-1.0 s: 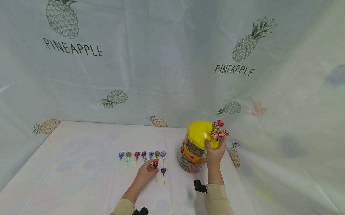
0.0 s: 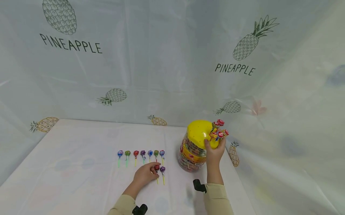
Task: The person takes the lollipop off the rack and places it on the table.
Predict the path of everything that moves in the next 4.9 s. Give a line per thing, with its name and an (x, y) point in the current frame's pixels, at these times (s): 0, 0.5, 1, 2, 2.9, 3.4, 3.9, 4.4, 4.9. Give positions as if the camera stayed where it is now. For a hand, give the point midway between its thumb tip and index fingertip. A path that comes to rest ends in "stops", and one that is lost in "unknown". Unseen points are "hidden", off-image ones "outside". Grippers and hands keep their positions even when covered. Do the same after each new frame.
green lollipop with red stick: (215, 125) (215, 125) (215, 125) (215, 125) (215, 125) (216, 125) (215, 125) (205, 117) (185, 124)
left hand: (160, 173) (160, 174) (160, 173) (172, 155) (206, 128) (219, 128) (221, 129) (208, 120) (189, 126)

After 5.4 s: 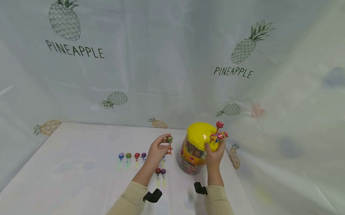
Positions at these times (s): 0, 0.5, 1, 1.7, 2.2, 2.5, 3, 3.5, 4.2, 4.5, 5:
green lollipop with red stick: (169, 140) (162, 154) (154, 165) (151, 171) (151, 171) (151, 171) (150, 171) (150, 172) hidden hidden hidden
left hand: (171, 141) (163, 157) (154, 168) (152, 174) (153, 175) (153, 175) (152, 175) (152, 175) (165, 156) (168, 154) (189, 137)

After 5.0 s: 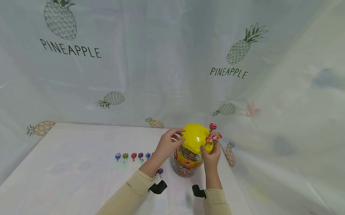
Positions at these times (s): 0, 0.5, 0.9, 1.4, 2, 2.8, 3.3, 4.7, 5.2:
red lollipop with red stick: (213, 127) (213, 127) (213, 126) (213, 125) (197, 121) (161, 140) (142, 151) (140, 169) (142, 172)
left hand: (186, 137) (206, 128) (216, 126) (217, 126) (198, 121) (162, 142) (143, 153) (142, 174) (143, 176)

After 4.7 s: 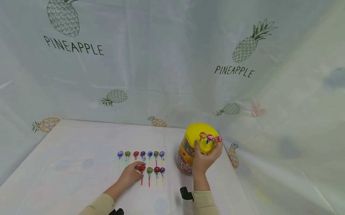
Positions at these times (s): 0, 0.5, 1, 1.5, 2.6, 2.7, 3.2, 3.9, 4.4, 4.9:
orange lollipop with green stick: (203, 136) (203, 136) (203, 136) (203, 136) (203, 136) (203, 136) (203, 136) (200, 133) (201, 130) (182, 134)
left hand: (143, 173) (145, 176) (146, 175) (145, 175) (149, 161) (153, 157) (179, 141) (201, 135) (203, 133) (184, 135)

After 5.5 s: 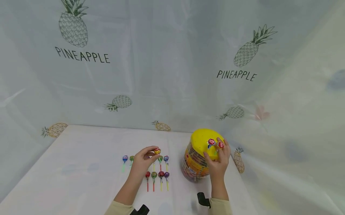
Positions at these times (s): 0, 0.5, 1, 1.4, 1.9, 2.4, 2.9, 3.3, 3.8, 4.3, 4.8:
orange lollipop with green stick: (157, 151) (140, 161) (137, 169) (138, 173) stops
left hand: (158, 153) (140, 161) (138, 171) (139, 177) (140, 178) (141, 178) (140, 178) stops

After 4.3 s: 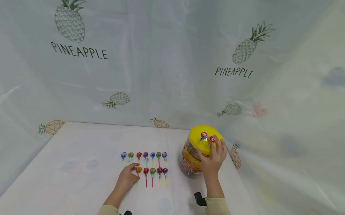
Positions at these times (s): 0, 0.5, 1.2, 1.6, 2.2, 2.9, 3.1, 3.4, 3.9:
blue and pink lollipop: (204, 136) (204, 136) (204, 136) (204, 136) (204, 136) (201, 135) (201, 135) (201, 134) (182, 135)
left hand: (138, 174) (138, 174) (147, 157) (167, 148) (192, 144) (204, 139) (205, 138) (204, 137) (186, 137)

